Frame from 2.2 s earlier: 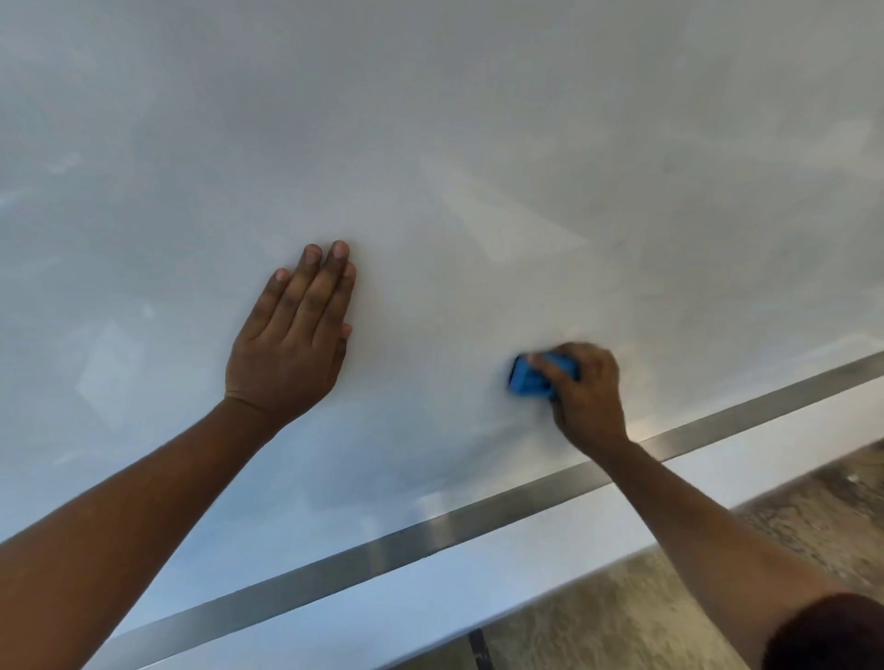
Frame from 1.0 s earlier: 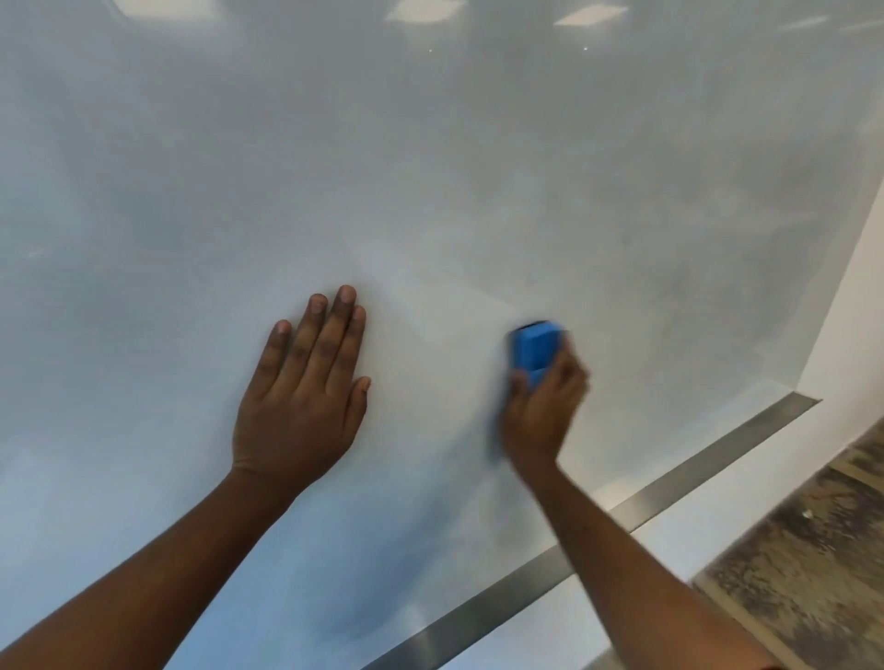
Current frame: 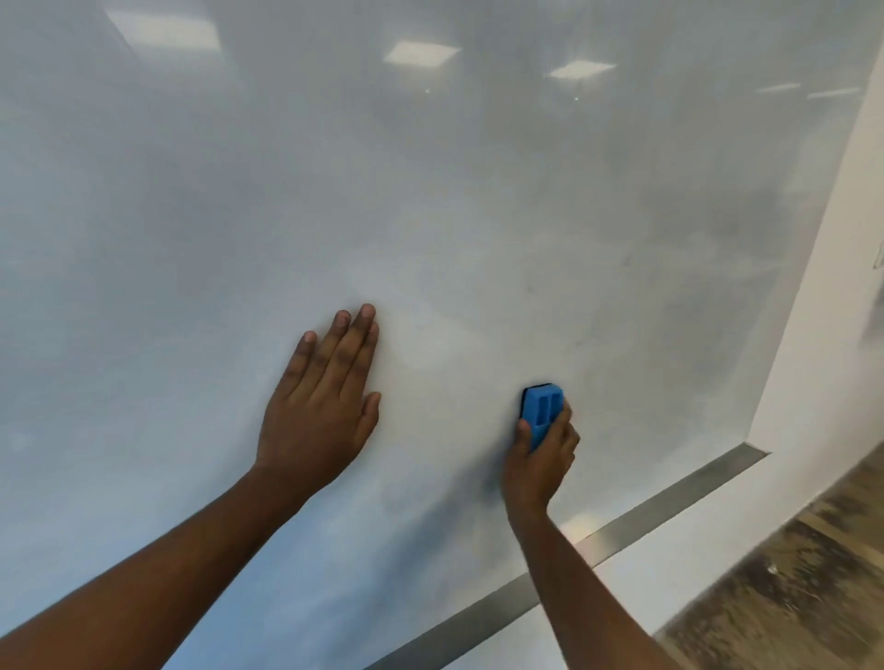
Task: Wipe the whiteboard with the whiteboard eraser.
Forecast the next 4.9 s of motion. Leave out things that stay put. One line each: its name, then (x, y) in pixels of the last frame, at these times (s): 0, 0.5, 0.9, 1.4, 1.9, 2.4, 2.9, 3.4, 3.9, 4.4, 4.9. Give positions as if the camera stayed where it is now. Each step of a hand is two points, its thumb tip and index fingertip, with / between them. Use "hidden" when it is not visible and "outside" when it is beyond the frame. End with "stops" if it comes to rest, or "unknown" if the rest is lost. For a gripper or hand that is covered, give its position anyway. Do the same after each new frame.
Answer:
blue whiteboard eraser: (540, 417) (553, 411) (565, 436) (528, 269) (521, 250) (550, 201) (489, 208) (337, 59) (523, 234) (704, 236) (703, 231)
left hand: (365, 381)/(356, 316) (392, 373)/(370, 313) (356, 375)/(337, 299) (358, 325)/(325, 239) (336, 329)/(318, 253) (342, 310)/(317, 228) (378, 246)/(351, 163) (375, 257)/(346, 184) (408, 292)/(396, 218) (450, 304)/(448, 240) (566, 259)/(568, 201)
right hand: (523, 425)/(561, 407) (523, 432)/(559, 408) (536, 446)/(578, 432) (509, 277)/(559, 236) (501, 264)/(538, 205) (532, 211)/(575, 154) (497, 207)/(521, 135) (348, 104)/outside (501, 261)/(531, 214) (694, 241)/(730, 225) (699, 240)/(728, 216)

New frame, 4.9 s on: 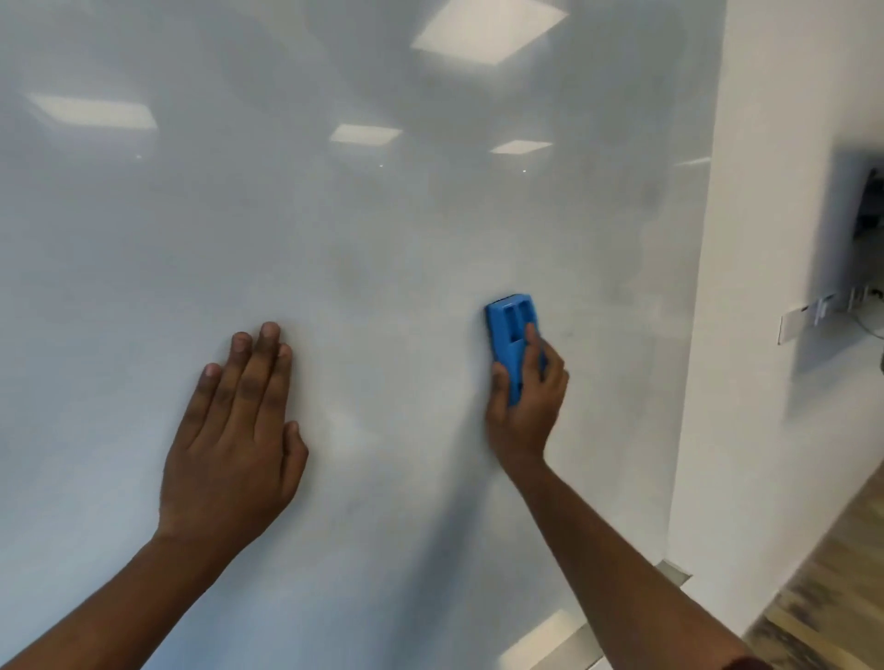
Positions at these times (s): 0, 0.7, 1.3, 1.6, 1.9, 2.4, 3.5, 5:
blue whiteboard eraser: (517, 348) (612, 374) (607, 404) (425, 506) (522, 448) (481, 465) (542, 528) (376, 505)
left hand: (283, 415)/(272, 340) (337, 445)/(350, 385) (296, 511)/(294, 446) (294, 516)/(287, 453) (210, 544)/(196, 469) (176, 554)/(163, 480) (264, 595)/(281, 528) (203, 547)/(195, 461)
right hand: (512, 360)/(542, 330) (599, 381)/(635, 363) (586, 416)/(621, 400) (421, 525)/(433, 482) (497, 465)/(537, 441) (452, 490)/(491, 464) (532, 545)/(549, 520) (367, 517)/(395, 469)

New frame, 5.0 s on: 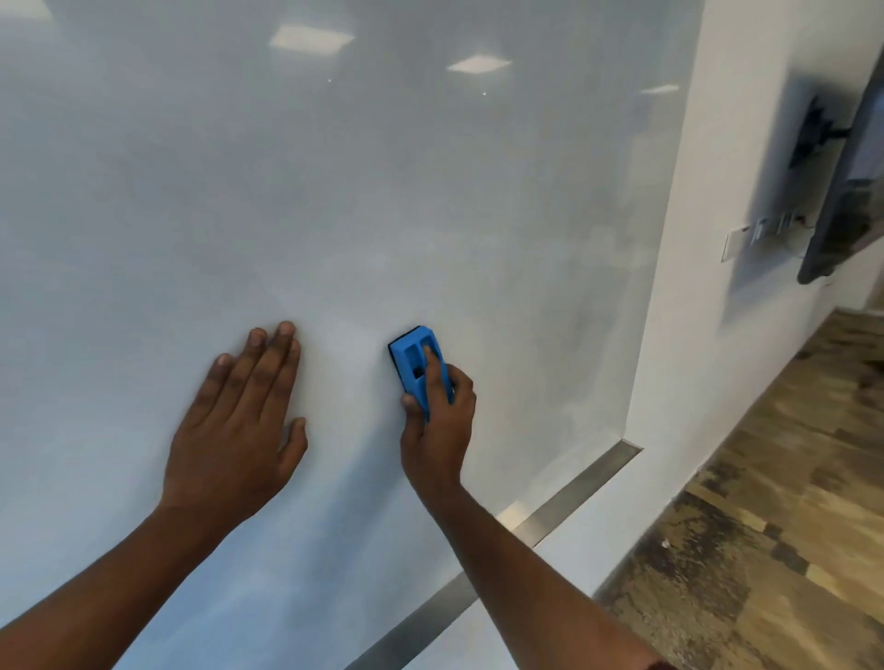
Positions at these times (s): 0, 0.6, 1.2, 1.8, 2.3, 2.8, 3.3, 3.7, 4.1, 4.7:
blue whiteboard eraser: (423, 373) (407, 13) outside outside outside hidden outside outside outside hidden
left hand: (292, 402)/(280, 329) (344, 156)/(302, 55) (357, 120)/(320, 12) outside outside outside outside outside (257, 0)/outside unknown
right hand: (414, 385)/(438, 342) (395, 39)/outside outside outside outside unknown

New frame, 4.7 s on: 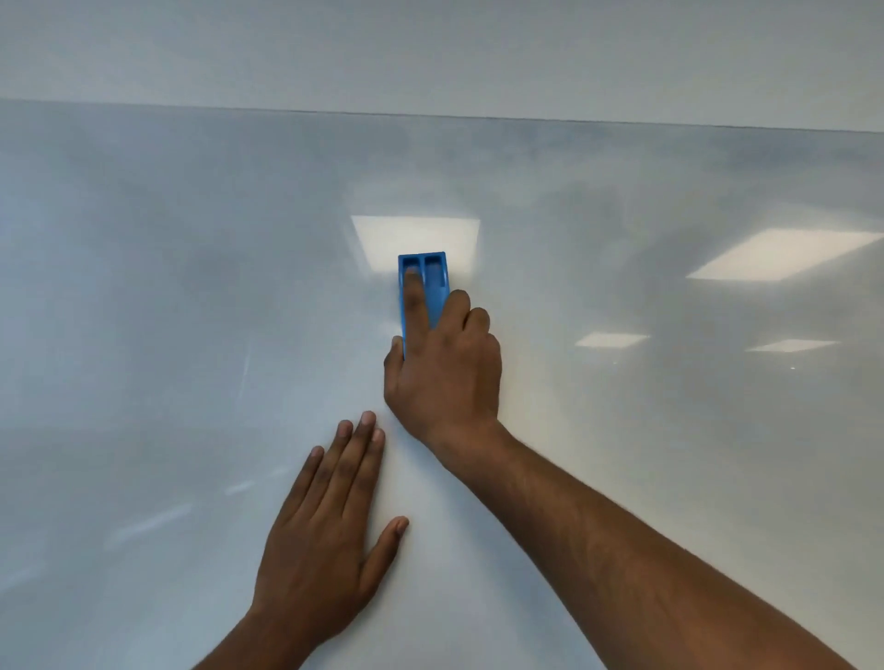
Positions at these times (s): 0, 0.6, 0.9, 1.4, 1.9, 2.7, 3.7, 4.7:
blue whiteboard eraser: (425, 308) (236, 358) (434, 362) outside outside (262, 519) (883, 636) outside
left hand: (398, 513)/(376, 433) (324, 540)/(298, 500) (400, 519)/(385, 438) (691, 505)/(658, 428) (704, 545)/(671, 461) (236, 643)/(192, 548) outside/(647, 593) outside/(584, 611)
right hand: (402, 340)/(430, 275) (245, 406)/(238, 343) (439, 403)/(446, 338) outside outside (229, 566)/(245, 493) (871, 657)/outside outside

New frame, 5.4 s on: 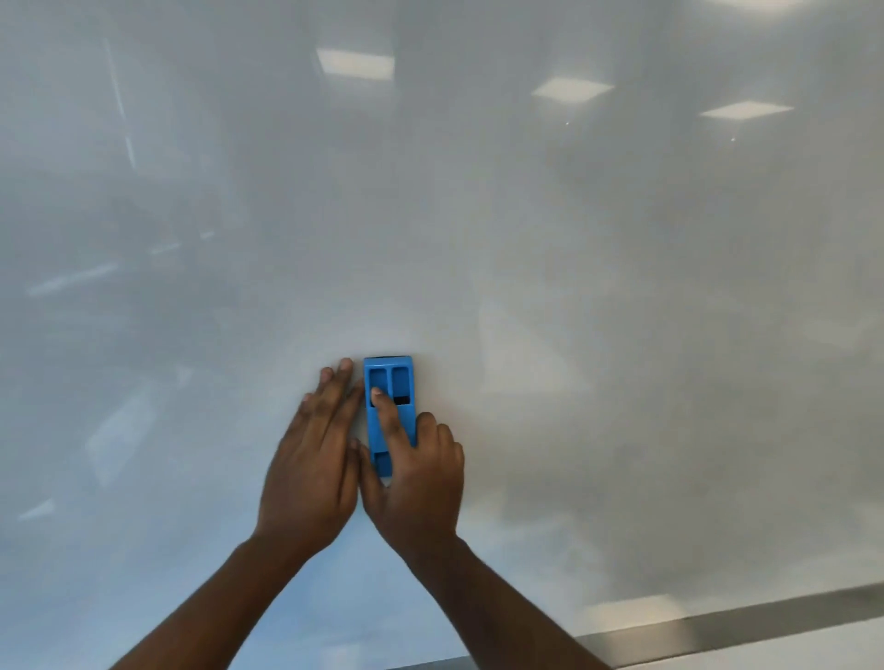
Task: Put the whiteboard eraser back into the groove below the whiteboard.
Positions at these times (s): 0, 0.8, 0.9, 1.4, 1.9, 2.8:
blue whiteboard eraser: (392, 414) (284, 586) (258, 610) outside outside outside
left hand: (351, 437)/(353, 375) (224, 590)/(188, 580) (186, 630)/(150, 626) outside outside outside
right hand: (362, 437)/(385, 385) (322, 625)/(362, 549) (298, 653)/(325, 591) outside outside outside

